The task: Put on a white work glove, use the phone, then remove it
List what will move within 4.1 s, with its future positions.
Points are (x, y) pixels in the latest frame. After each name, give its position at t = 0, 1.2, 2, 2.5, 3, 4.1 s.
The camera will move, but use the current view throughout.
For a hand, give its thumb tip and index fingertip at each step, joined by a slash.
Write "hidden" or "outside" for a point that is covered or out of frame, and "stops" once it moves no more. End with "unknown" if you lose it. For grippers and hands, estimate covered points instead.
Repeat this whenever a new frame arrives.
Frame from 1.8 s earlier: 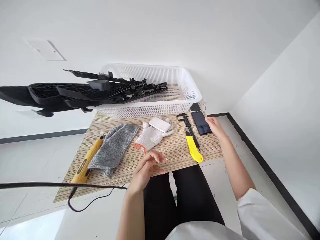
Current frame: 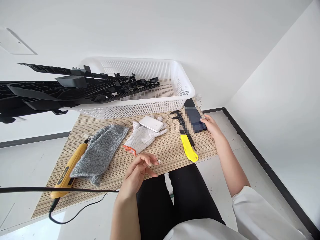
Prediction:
white work glove with orange cuff: (142, 138) (142, 138) (142, 138) (142, 138) (142, 138) (130, 152)
small white rectangular case: (151, 124) (151, 124) (151, 124) (151, 124) (151, 124) (162, 126)
left hand: (147, 162)/(149, 165) (148, 161)/(149, 165) (149, 161)/(149, 165) (149, 160)/(149, 165) (143, 159)/(143, 162) (108, 166)/(102, 173)

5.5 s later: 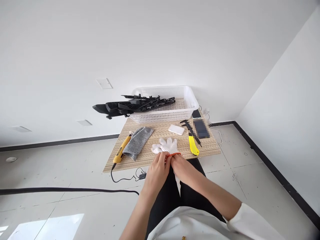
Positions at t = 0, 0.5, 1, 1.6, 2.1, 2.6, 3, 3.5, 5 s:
white work glove with orange cuff: (166, 147) (171, 136) (184, 125) (223, 132) (218, 137) stops
left hand: (169, 157)/(169, 157) (172, 152)/(169, 153) (183, 149)/(184, 155) (200, 132)/(201, 126) (198, 130)/(200, 126) (198, 129)/(199, 124) (198, 129)/(199, 128) stops
right hand: (172, 164)/(166, 167) (168, 142)/(162, 147) (189, 113)/(176, 115) (231, 124)/(224, 124) (222, 128)/(217, 129) (222, 127)/(216, 127) (220, 127)/(216, 128) (220, 129)/(216, 130) (221, 127)/(214, 128)

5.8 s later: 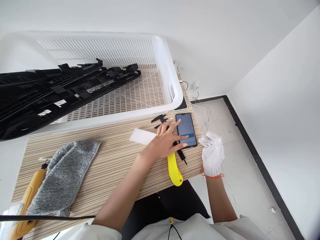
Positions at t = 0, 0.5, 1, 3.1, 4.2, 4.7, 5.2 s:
left hand: (185, 144)/(188, 136) (185, 143)/(187, 133) (185, 146)/(187, 136) (192, 134)/(187, 115) (198, 139)/(194, 114) (196, 132)/(193, 113) (179, 129)/(184, 120)

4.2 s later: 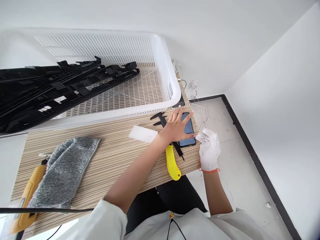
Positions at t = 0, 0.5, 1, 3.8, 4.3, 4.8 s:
white work glove with orange cuff: (210, 149) (209, 150) (209, 150) hidden hidden (123, 196)
left hand: (195, 136)/(192, 112) (194, 129)/(190, 111) (176, 126)/(181, 117) (182, 147)/(185, 134) unknown

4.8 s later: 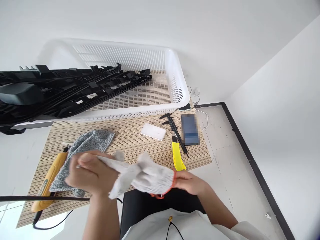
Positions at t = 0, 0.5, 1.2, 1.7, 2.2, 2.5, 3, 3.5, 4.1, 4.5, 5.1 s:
white work glove with orange cuff: (142, 176) (135, 154) (135, 153) (134, 155) (133, 153) (134, 153) (132, 157) (95, 181) stops
black smartphone: (190, 129) (190, 129) (190, 129) (190, 129) (190, 129) (189, 129) (197, 132) (189, 141) (140, 205) (141, 203) (140, 197)
left hand: (84, 153)/(106, 157) (120, 151)/(113, 143) (111, 154)/(106, 148) (107, 159)/(103, 153) (109, 158)/(103, 153) (109, 157)/(102, 152) (109, 161)/(105, 157) (143, 199)/(149, 182) outside/(143, 191) (110, 236)/(146, 190) (109, 225)/(143, 184)

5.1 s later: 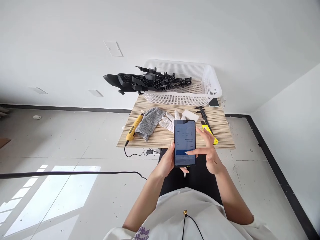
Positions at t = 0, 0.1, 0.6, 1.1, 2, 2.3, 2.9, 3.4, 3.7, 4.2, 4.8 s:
black smartphone: (185, 143) (184, 144) (183, 148) (177, 131) (176, 134) stops
left hand: (175, 141)/(187, 137) (175, 142)/(186, 138) (173, 146)/(186, 143) (171, 129)/(178, 126) (170, 131)/(177, 130) (170, 131)/(176, 129) (170, 132)/(177, 131) (170, 132)/(177, 131) (170, 132)/(178, 132) (170, 132)/(176, 131) (172, 135)/(174, 127)
right hand: (208, 154)/(187, 146) (210, 153)/(189, 144) (198, 151)/(185, 144) (193, 130)/(180, 133) (192, 132)/(180, 127) (192, 133)/(180, 128) (191, 135)/(182, 148) (191, 135)/(178, 134) (191, 134)/(180, 130) (187, 136)/(178, 142) (179, 140)/(187, 121)

